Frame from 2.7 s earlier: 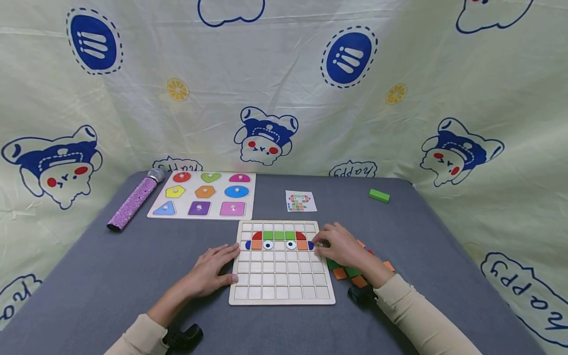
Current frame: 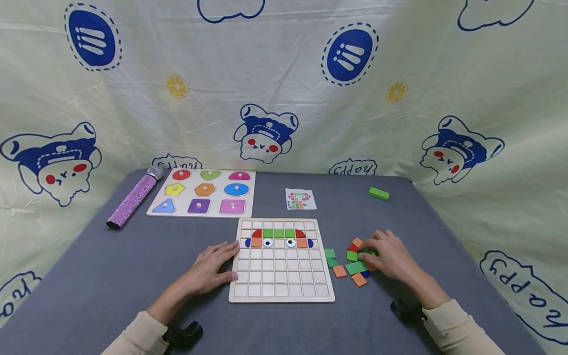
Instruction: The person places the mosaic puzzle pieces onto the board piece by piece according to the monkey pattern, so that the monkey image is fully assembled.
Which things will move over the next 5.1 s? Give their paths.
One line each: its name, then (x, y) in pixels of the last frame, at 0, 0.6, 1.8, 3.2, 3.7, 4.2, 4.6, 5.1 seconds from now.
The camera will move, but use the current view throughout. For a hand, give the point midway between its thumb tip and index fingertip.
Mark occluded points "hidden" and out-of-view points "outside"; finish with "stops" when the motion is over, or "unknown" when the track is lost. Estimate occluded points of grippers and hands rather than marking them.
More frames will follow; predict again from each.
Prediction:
red quarter-circle tile: (353, 248) (345, 244) (336, 242) (259, 252) stops
right hand: (367, 252) (358, 247) (347, 242) (273, 252) (269, 252) (269, 252) (269, 253) (287, 246)

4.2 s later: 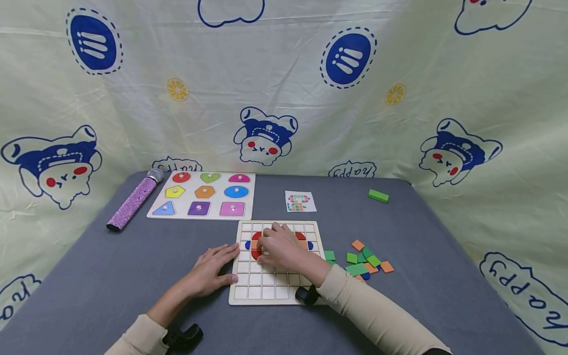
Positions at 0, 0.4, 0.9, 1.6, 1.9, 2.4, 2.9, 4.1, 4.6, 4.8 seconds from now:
light green square tile: (352, 258) (352, 258) (352, 258) (352, 258) (352, 258) (351, 257) (340, 255) (267, 254) stops
right hand: (269, 254) (269, 255) (287, 248) (345, 252) (354, 255) (360, 257) (349, 255) (279, 254) stops

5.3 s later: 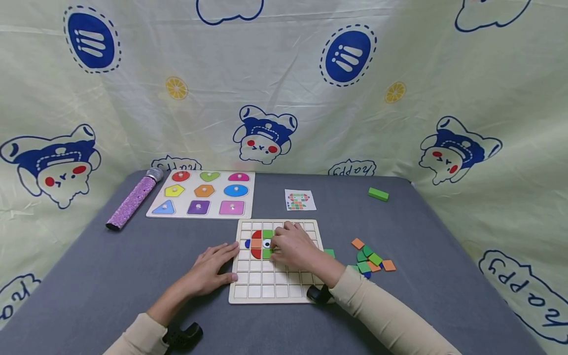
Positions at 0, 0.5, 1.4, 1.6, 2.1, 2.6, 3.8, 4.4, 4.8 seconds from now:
green square tile: (353, 267) hidden hidden (353, 267) (352, 270) (338, 263) (291, 254) stops
right hand: (281, 253) (301, 247) (357, 264) (357, 267) (360, 270) (347, 264) (301, 253) stops

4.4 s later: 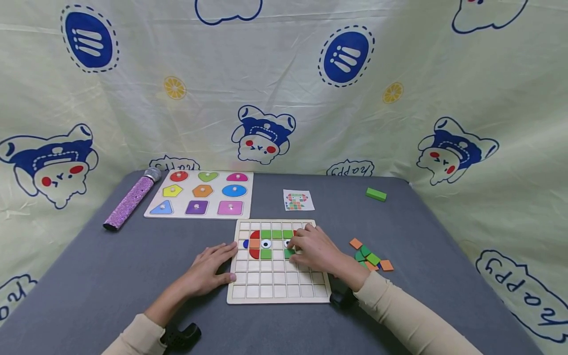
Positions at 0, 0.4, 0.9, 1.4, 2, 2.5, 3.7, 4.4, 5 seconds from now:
red quarter-circle tile: hidden hidden hidden hidden hidden (367, 259) (373, 252) (367, 252) (344, 248)
light green square tile: (373, 259) (373, 259) (373, 259) (373, 259) (373, 259) (365, 268) stops
right hand: (298, 254) (300, 255) (313, 250) (360, 243) (383, 248) (375, 255) (387, 244) (373, 252) (352, 249)

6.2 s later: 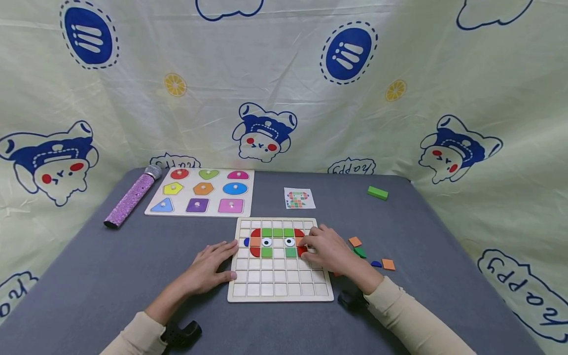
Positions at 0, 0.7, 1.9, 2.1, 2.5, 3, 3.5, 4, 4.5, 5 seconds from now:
green quarter-circle tile: (354, 255) (354, 255) (354, 255) (354, 255) (354, 255) (354, 253) (351, 253) (314, 259) (271, 265) (256, 263)
right hand: (310, 250) (320, 245) (367, 251) (364, 251) (367, 251) (365, 253) (362, 252) (325, 258) (285, 263) (271, 261)

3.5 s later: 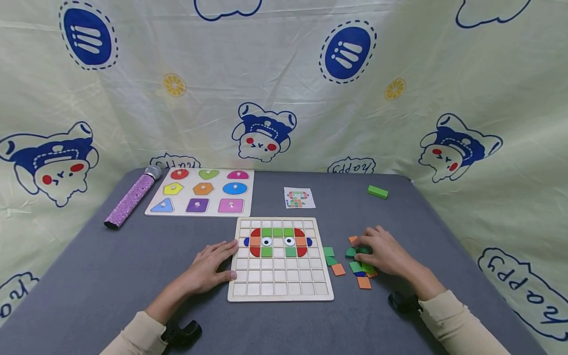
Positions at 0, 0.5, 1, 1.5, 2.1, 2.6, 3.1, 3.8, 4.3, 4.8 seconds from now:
green quarter-circle tile: (351, 252) (314, 258) (271, 264) (256, 263) stops
right hand: (361, 251) (325, 257) (285, 263) (271, 260) (268, 261) (276, 259) (315, 250) (360, 241) (363, 239) (365, 240)

